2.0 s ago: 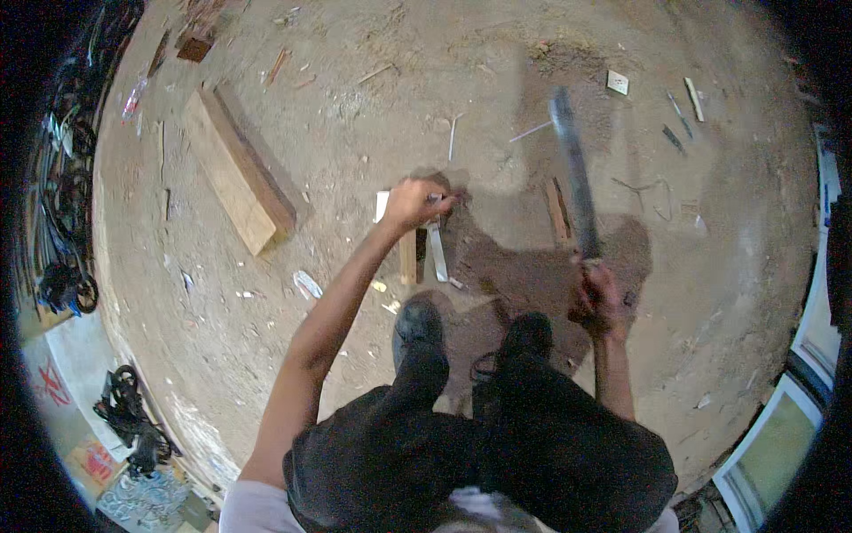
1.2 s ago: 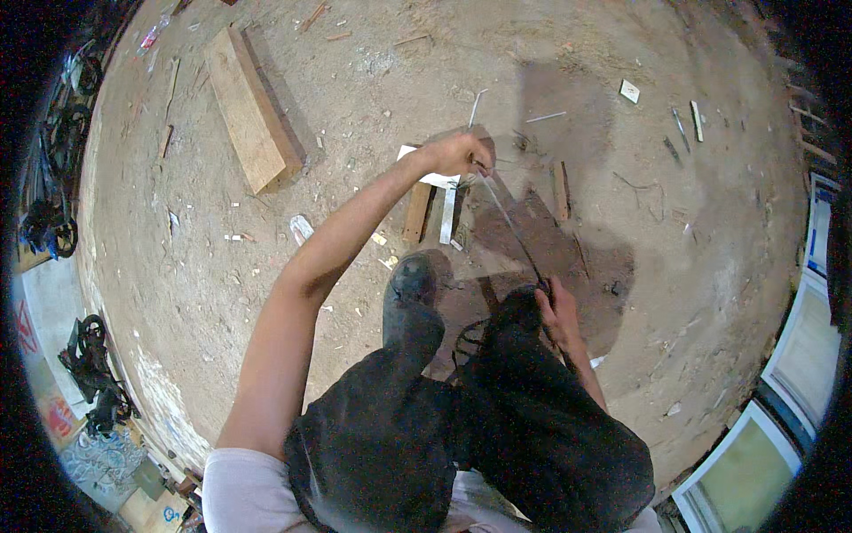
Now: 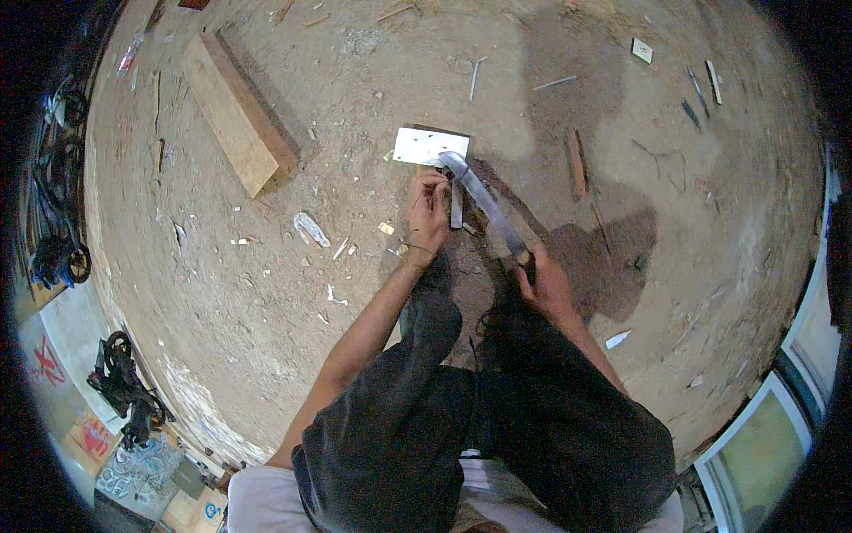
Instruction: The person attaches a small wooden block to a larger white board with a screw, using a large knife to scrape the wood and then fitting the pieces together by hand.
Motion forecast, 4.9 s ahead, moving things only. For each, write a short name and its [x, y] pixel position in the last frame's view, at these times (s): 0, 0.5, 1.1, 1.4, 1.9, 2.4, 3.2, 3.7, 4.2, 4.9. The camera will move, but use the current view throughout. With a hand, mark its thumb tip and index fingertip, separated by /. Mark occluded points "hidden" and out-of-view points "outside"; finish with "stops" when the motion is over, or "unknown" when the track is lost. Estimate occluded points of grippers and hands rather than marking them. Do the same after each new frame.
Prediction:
large machete knife: [493, 213] [497, 199] [485, 183] [485, 181] [486, 177] [490, 166] [491, 189] [485, 175] stops
left hand: [444, 182]/[443, 179] [469, 202]/[469, 192] [466, 202]/[468, 185] [466, 203]/[464, 181] [467, 209]/[471, 190] [478, 209]/[471, 178] [446, 195]/[424, 175] [443, 197]/[435, 206] [460, 191]/[458, 201] [474, 214]/[470, 206]
right hand: [520, 267]/[531, 252] [547, 229]/[546, 207] [538, 212]/[537, 188] [543, 207]/[541, 183] [545, 203]/[539, 179] [548, 196]/[542, 172] [548, 208]/[540, 186] [546, 197]/[541, 175] [546, 197]/[538, 176] [544, 191]/[537, 169]

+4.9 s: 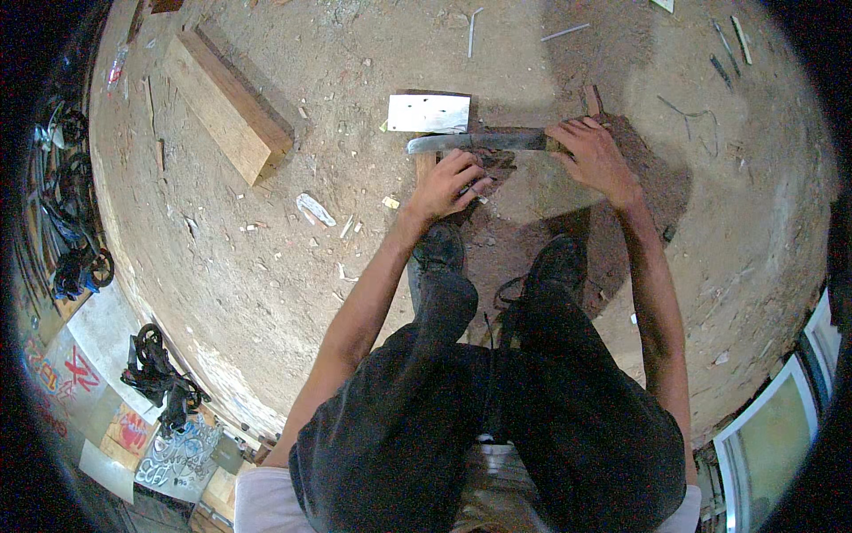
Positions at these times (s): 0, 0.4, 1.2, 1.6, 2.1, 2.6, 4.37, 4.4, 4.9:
large machete knife: [493, 140] [489, 142] [488, 140] [489, 138] [488, 139] [483, 140] [680, 170] [684, 172] [674, 172]
left hand: [483, 182]/[479, 174] [484, 185]/[481, 177] [486, 185]/[482, 177] [484, 185]/[482, 176] [483, 184]/[480, 177] [484, 183]/[481, 176] [323, 233]/[285, 193] [325, 227]/[284, 187] [458, 129]/[471, 120]
right hand: [560, 155]/[551, 130] [558, 156]/[550, 132] [556, 151]/[548, 130] [555, 148]/[548, 127] [558, 147]/[550, 125] [554, 144]/[544, 123] [674, 217]/[675, 215] [676, 220]/[678, 217] [668, 219]/[667, 219]

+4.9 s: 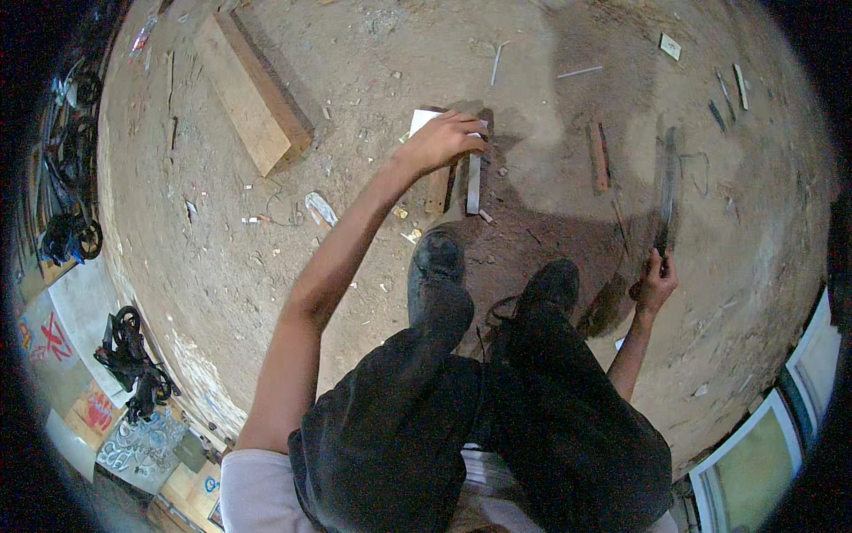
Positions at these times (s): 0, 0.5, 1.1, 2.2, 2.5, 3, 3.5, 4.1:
white board with metal strip: [446, 129] [456, 134] [463, 137] [448, 152] stops
left hand: [472, 150]/[485, 143] [481, 148]/[486, 145] [465, 150]/[493, 131] [461, 166]/[473, 143] [460, 166]/[469, 146] [464, 170]/[466, 144] stops
right hand: [657, 251]/[655, 252] [657, 257]/[660, 259] [628, 226]/[632, 222] [484, 161]/[485, 157] [475, 163]/[478, 159] [476, 158]/[476, 158] [471, 161]/[475, 156] [478, 159]/[473, 162]

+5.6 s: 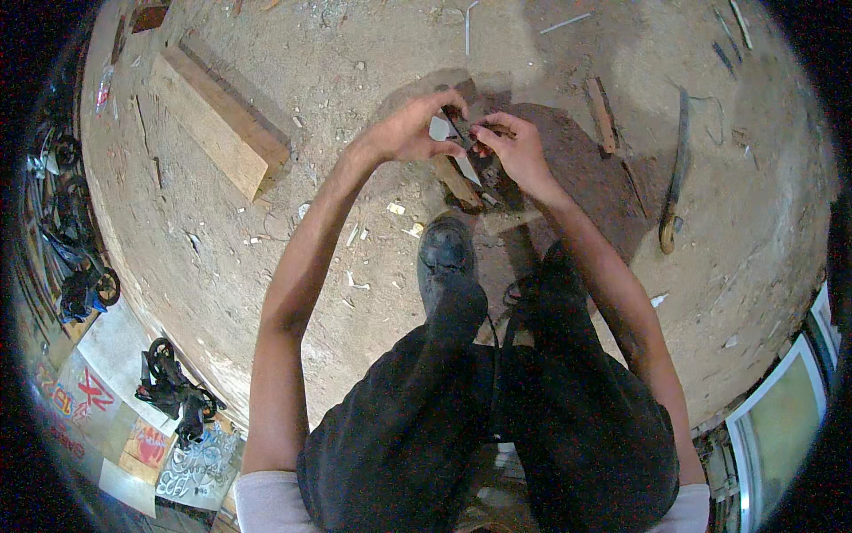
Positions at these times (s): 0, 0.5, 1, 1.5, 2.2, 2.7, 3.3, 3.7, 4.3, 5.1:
large machete knife: [679, 173] [679, 173] [679, 173] [691, 179] [539, 207] [541, 202] [531, 191] [511, 175] [510, 166] [505, 161]
white board with metal strip: [442, 132] [449, 135] [445, 140] [443, 129] [436, 129] [446, 135] [440, 135] [424, 129] stops
left hand: [461, 154]/[466, 115] [474, 150]/[464, 130] [473, 138]/[471, 123] [476, 125]/[475, 114] [485, 119]/[489, 110] [490, 127]/[490, 119] [482, 126]/[485, 118] [478, 144]/[477, 129] [470, 132]/[467, 121] [468, 132]/[470, 120]
right hand: [480, 130]/[478, 125] [483, 139]/[482, 130] [652, 157]/[669, 152] [670, 204]/[679, 210] [582, 252]/[588, 230] [564, 234]/[571, 214] [552, 225]/[562, 211] [531, 225]/[545, 211] [537, 212]/[548, 195] [546, 205]/[556, 190]

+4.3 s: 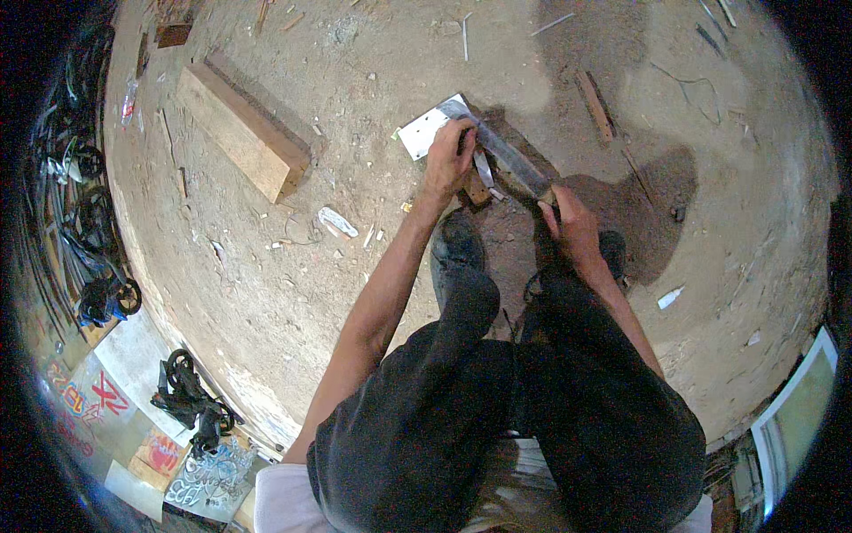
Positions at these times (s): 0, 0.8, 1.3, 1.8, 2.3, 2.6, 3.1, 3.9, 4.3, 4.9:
large machete knife: [509, 156] [503, 152] [507, 152] [507, 150] [508, 149] [551, 106] [694, 138] [691, 155] stops
white board with metal strip: [430, 128] [430, 128] [430, 128] [430, 128] [430, 128] [430, 128] [430, 128] [448, 123] [439, 128] [440, 130]
left hand: [474, 134]/[471, 123] [473, 133]/[473, 122] [475, 133]/[475, 123] [475, 134]/[475, 121] [476, 138]/[475, 125] [478, 134]/[477, 126] [331, 177]/[322, 181] [462, 138]/[451, 93] [460, 144]/[448, 99] [456, 147]/[448, 102]
right hand: [543, 207]/[553, 190] [551, 199]/[561, 184] [554, 198]/[562, 180] [554, 187]/[559, 169] [552, 189]/[559, 169] [575, 169]/[582, 161] [691, 190]/[700, 191] [487, 131]/[489, 118] [489, 131]/[490, 127] [485, 131]/[483, 131]

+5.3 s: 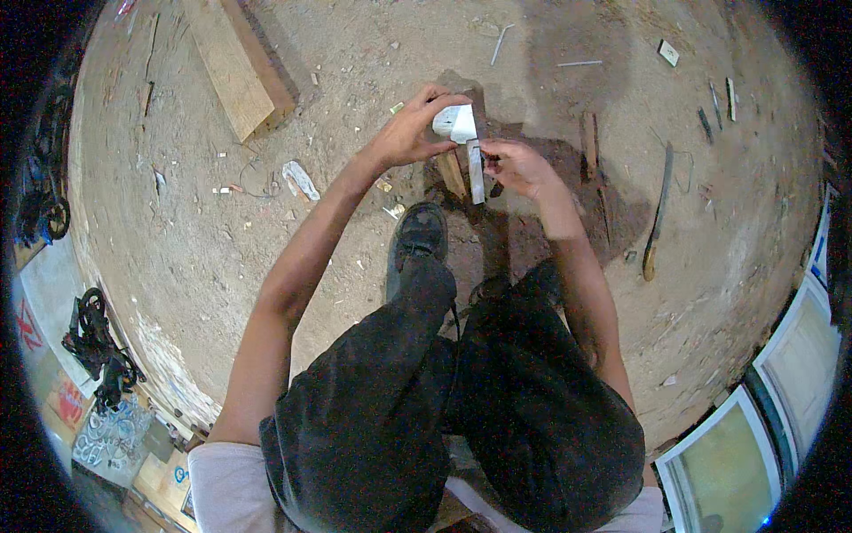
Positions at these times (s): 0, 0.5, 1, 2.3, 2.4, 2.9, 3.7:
white board with metal strip: [454, 124] [454, 136] [453, 136] [456, 142] [454, 139] [447, 144] [453, 140]
left hand: [456, 147]/[468, 103] [457, 162]/[465, 138] [454, 161]/[461, 135] [455, 166]/[459, 142] [452, 164]/[457, 140] [442, 170]/[445, 147] [446, 158]/[445, 140]
right hand: [484, 143]/[475, 144] [477, 155]/[467, 159] [467, 162]/[460, 159] [470, 164]/[466, 162] [469, 162]/[467, 160] [471, 166]/[473, 164] [460, 163]/[458, 160]

